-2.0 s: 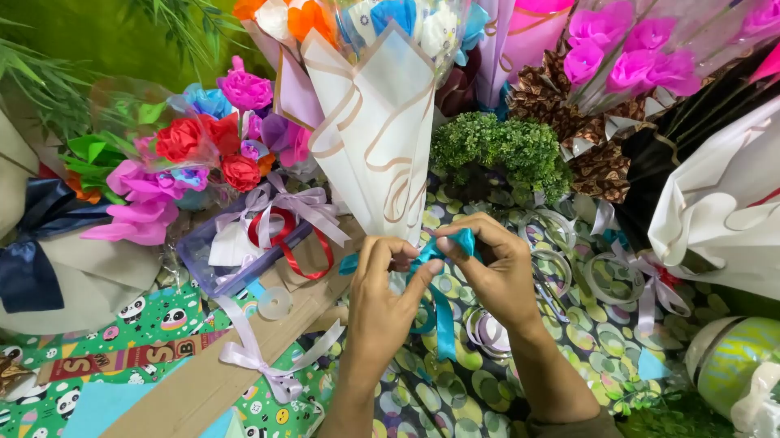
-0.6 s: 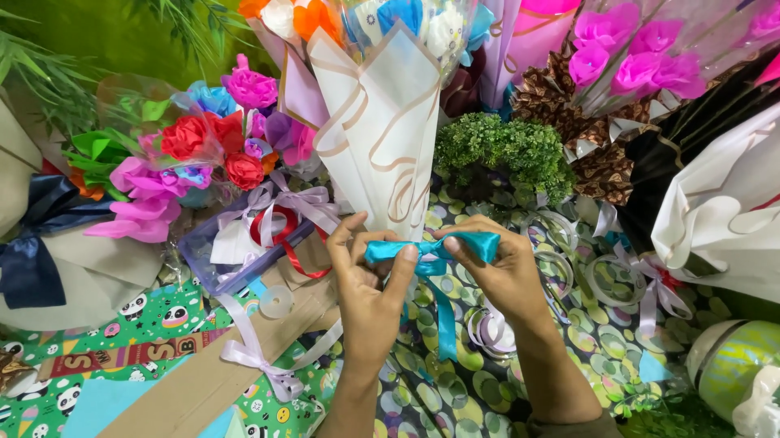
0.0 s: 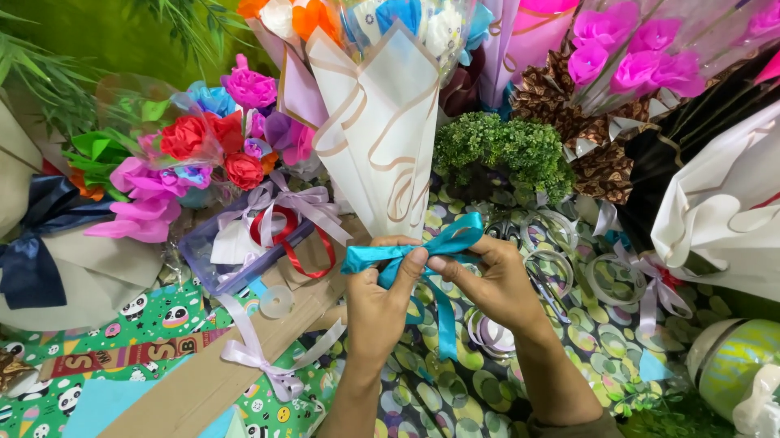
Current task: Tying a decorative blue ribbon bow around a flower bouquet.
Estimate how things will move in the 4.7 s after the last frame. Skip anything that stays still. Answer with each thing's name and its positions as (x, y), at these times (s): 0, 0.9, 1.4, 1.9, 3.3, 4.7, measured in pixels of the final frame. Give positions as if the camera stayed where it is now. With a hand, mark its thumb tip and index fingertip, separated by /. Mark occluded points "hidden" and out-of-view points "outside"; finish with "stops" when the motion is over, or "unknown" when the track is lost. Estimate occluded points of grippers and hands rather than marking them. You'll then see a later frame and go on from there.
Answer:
left hand: (421, 250)/(421, 250) (417, 258)/(414, 253) (421, 264)/(417, 261) (426, 263)/(413, 273) (407, 248)/(403, 259) (418, 252)/(414, 244)
right hand: (432, 263)/(428, 256) (436, 268)/(441, 272) (441, 283)/(440, 258) (438, 260)/(430, 237) (422, 271)/(417, 240) (436, 252)/(438, 243)

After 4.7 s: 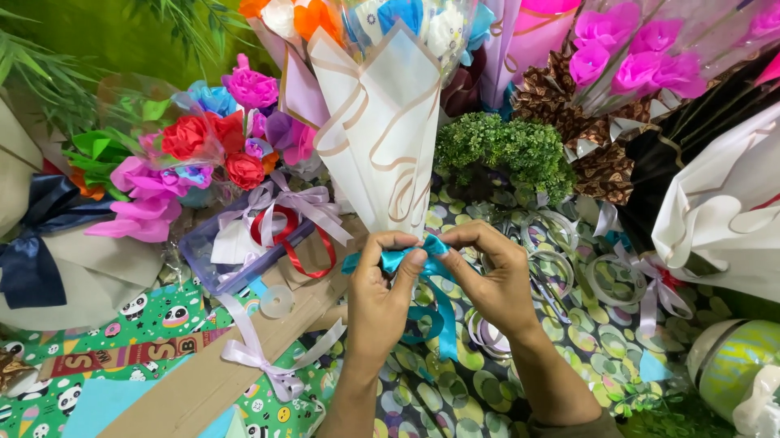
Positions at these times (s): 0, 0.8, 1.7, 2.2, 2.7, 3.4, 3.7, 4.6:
teal satin ribbon bow: (422, 252) (424, 254) (440, 256) (419, 250) (421, 254) (424, 253) stops
left hand: (419, 251)/(415, 243) (424, 250)/(402, 223) (416, 253)/(412, 263) (397, 246)/(404, 235) (403, 249)/(397, 252) (384, 249)/(407, 243) (411, 259)/(409, 243) (422, 262)/(409, 263)
right hand: (437, 251)/(439, 243) (437, 247)/(436, 251) (480, 238)/(474, 246) (439, 248)/(429, 239) (436, 251)/(428, 244) (435, 253)/(429, 244) (442, 244)/(433, 237) (436, 252)/(427, 248)

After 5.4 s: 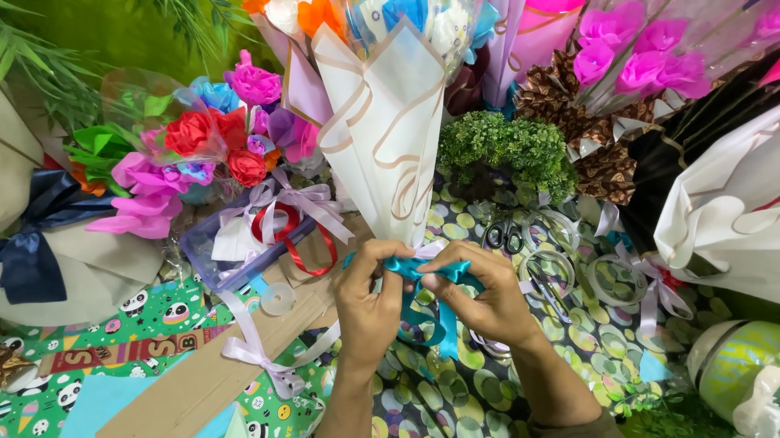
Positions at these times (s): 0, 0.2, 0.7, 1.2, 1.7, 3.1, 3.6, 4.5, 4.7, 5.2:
teal satin ribbon bow: (425, 271) (428, 269) (436, 249) (431, 267) (427, 249) (430, 260) (432, 258) (433, 253) (436, 255) (438, 258)
left hand: (391, 262)/(408, 258) (398, 266)/(431, 260) (406, 255)/(407, 222) (411, 254)/(428, 251) (413, 246)/(418, 257) (407, 252)/(420, 256) (437, 258)/(435, 255) (426, 255)/(419, 242) (431, 255)/(430, 251) (442, 264)/(443, 241)
right hand: (422, 279)/(419, 272) (428, 275)/(429, 270) (444, 247)/(441, 239) (433, 277)/(432, 278) (435, 259)/(431, 240) (456, 253)/(453, 261) (448, 248)/(449, 247) (448, 252)/(445, 231) (460, 241)/(456, 223) (457, 241)/(467, 239)

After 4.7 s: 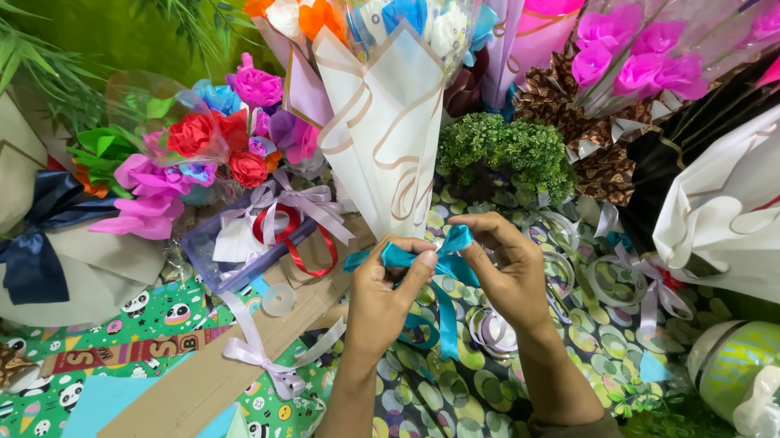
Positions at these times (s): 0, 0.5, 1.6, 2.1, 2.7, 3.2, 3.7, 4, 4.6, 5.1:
left hand: (431, 255)/(430, 250) (442, 263)/(443, 240) (410, 243)/(410, 243) (422, 249)/(423, 247) (413, 251)/(414, 249) (419, 246)/(420, 254) (418, 247)/(425, 262) (439, 259)/(432, 265) (421, 252)/(422, 237) (419, 248)/(418, 246)
right hand: (459, 241)/(455, 223) (457, 241)/(467, 239) (438, 251)/(441, 256) (435, 252)/(436, 254) (426, 263)/(425, 259) (423, 265)/(432, 265) (433, 258)/(435, 251) (440, 253)/(437, 230) (433, 259)/(433, 254) (432, 260)/(431, 248)

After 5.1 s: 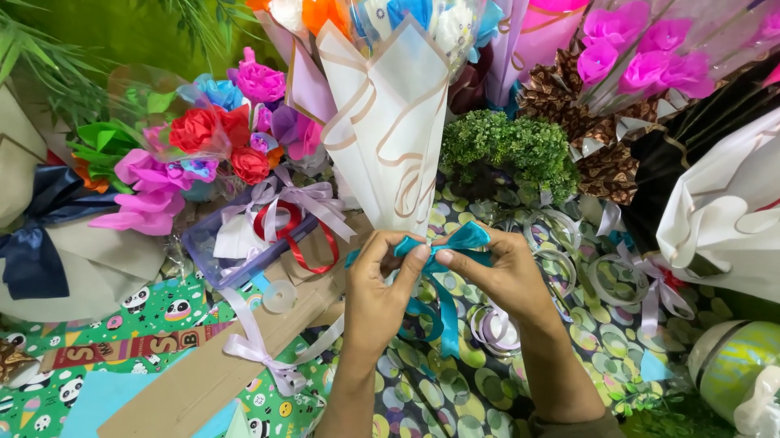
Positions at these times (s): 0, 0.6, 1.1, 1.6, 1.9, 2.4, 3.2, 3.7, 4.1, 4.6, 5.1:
teal satin ribbon bow: (436, 251) (433, 253) (426, 256) (435, 248) (434, 252) (432, 238) (404, 238) (440, 239) (423, 223) (415, 214) (415, 229)
small metal scissors: (557, 301) (557, 301) (557, 301) (557, 301) (557, 301) (557, 301) (557, 301) (557, 301) (557, 301) (557, 301) (549, 270)
left hand: (423, 246)/(422, 245) (413, 241)/(428, 225) (405, 238)/(414, 246) (418, 242)/(425, 252) (418, 241)/(424, 256) (422, 243)/(421, 251) (398, 239)/(398, 236) (411, 244)/(419, 241) (400, 240)/(397, 238) (404, 247)/(394, 216) (402, 252)/(396, 224)
right hand: (436, 259)/(434, 246) (436, 263)/(436, 257) (433, 261)/(434, 257) (442, 237)/(425, 236) (447, 236)/(428, 241) (438, 245)/(429, 235) (464, 233)/(448, 216) (456, 241)/(457, 242) (507, 219)/(504, 223) (544, 244)/(540, 238) (554, 277)/(561, 272)

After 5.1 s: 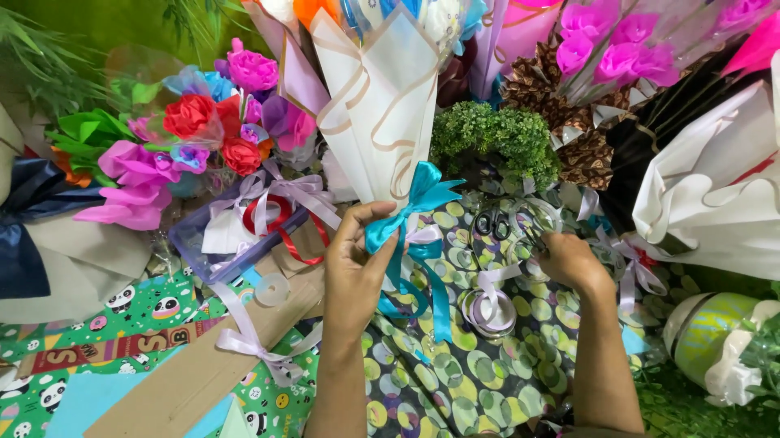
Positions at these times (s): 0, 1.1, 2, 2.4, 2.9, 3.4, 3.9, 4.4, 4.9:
teal satin ribbon bow: (409, 208) (441, 212) (457, 196) (417, 221) (424, 220) (431, 225) (424, 236) (423, 244) (427, 241)
small metal scissors: (536, 242) (532, 126) (549, 136) (454, 193) hidden hidden hidden hidden hidden
left hand: (397, 231)/(391, 204) (416, 241)/(411, 248) (427, 240)/(418, 259) (408, 230)/(418, 225) (417, 237)/(422, 219) (424, 241)/(424, 211) (417, 244)/(428, 224) (417, 246)/(423, 248) (421, 245)/(422, 252)
right hand: (538, 260)/(544, 255) (481, 192)/(482, 190) (467, 199)/(480, 165) (448, 239)/(435, 250) (440, 238)/(432, 260) (440, 240)/(446, 263) (438, 251)/(461, 273) (436, 253)/(460, 278) (442, 247)/(469, 273)

